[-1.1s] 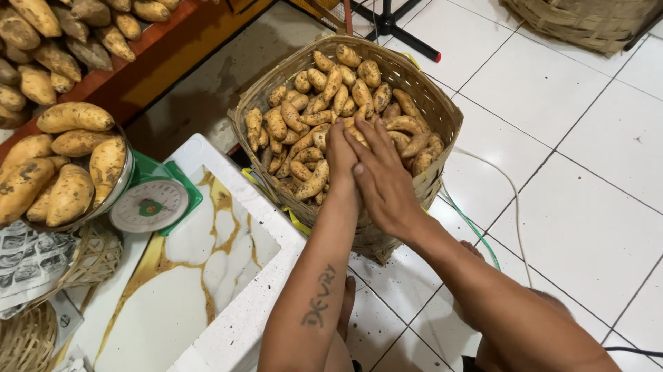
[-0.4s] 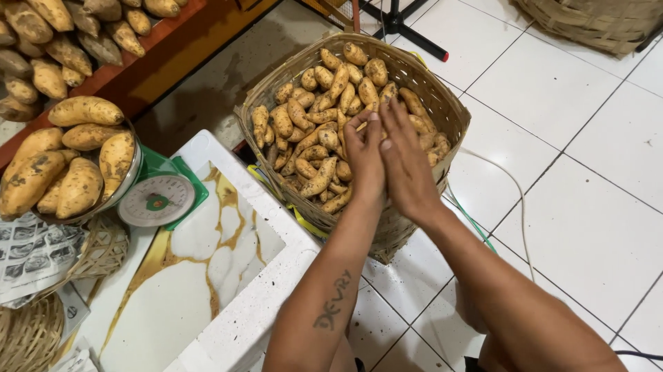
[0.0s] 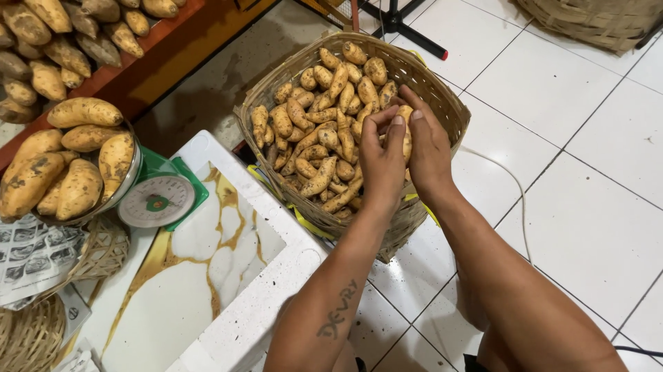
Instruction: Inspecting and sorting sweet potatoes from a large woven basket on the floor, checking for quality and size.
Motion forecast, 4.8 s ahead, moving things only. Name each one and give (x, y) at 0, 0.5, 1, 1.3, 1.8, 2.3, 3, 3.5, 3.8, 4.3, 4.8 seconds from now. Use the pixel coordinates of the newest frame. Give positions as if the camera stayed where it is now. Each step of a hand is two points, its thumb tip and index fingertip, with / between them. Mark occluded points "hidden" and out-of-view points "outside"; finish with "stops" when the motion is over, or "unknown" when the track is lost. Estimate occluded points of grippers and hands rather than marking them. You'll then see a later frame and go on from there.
yellow sweet potato: (405, 130) (384, 119) (395, 118) (402, 121) (419, 119) (392, 141) (400, 145) (395, 147) (396, 147) (383, 135) (377, 144)
left hand: (399, 118)/(396, 111) (374, 104)/(373, 96) (394, 117)/(392, 102) (398, 119)/(388, 100) (443, 136)/(411, 103) (361, 118)/(376, 107) (369, 127)/(380, 112) (364, 128)/(374, 111) (366, 131)/(374, 113) unknown
right hand: (383, 130)/(381, 91) (386, 133)/(389, 93) (406, 114)/(397, 84) (414, 121)/(400, 99) (425, 110)/(429, 102) (376, 142)/(385, 124) (385, 140)/(385, 124) (386, 143)/(381, 126) (394, 140)/(385, 125) (392, 137)/(378, 117) (374, 142)/(364, 115)

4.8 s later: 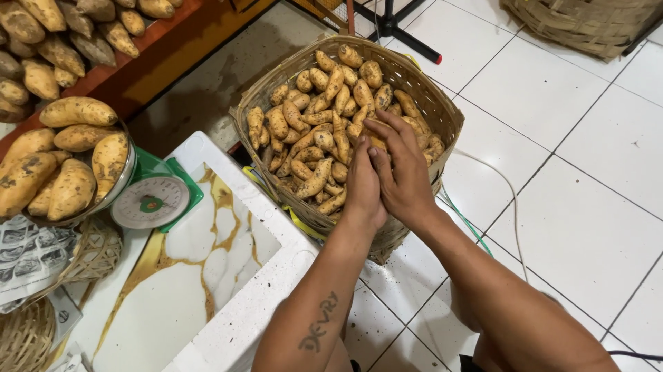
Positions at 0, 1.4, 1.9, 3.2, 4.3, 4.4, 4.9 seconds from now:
yellow sweet potato: (377, 147) (390, 156) (378, 141) (349, 125) (400, 151) (406, 147) (373, 156)
left hand: (362, 136)/(360, 131) (367, 136)/(367, 127) (369, 133)/(367, 122) (342, 120)/(345, 104) (375, 135)/(393, 135) (373, 135)/(386, 133) (358, 127)/(355, 129)
right hand: (374, 145)/(364, 119) (391, 129)/(371, 105) (375, 148)/(386, 108) (355, 169)/(352, 134) (403, 121)/(384, 98) (408, 115)/(381, 114) (372, 167)/(369, 145)

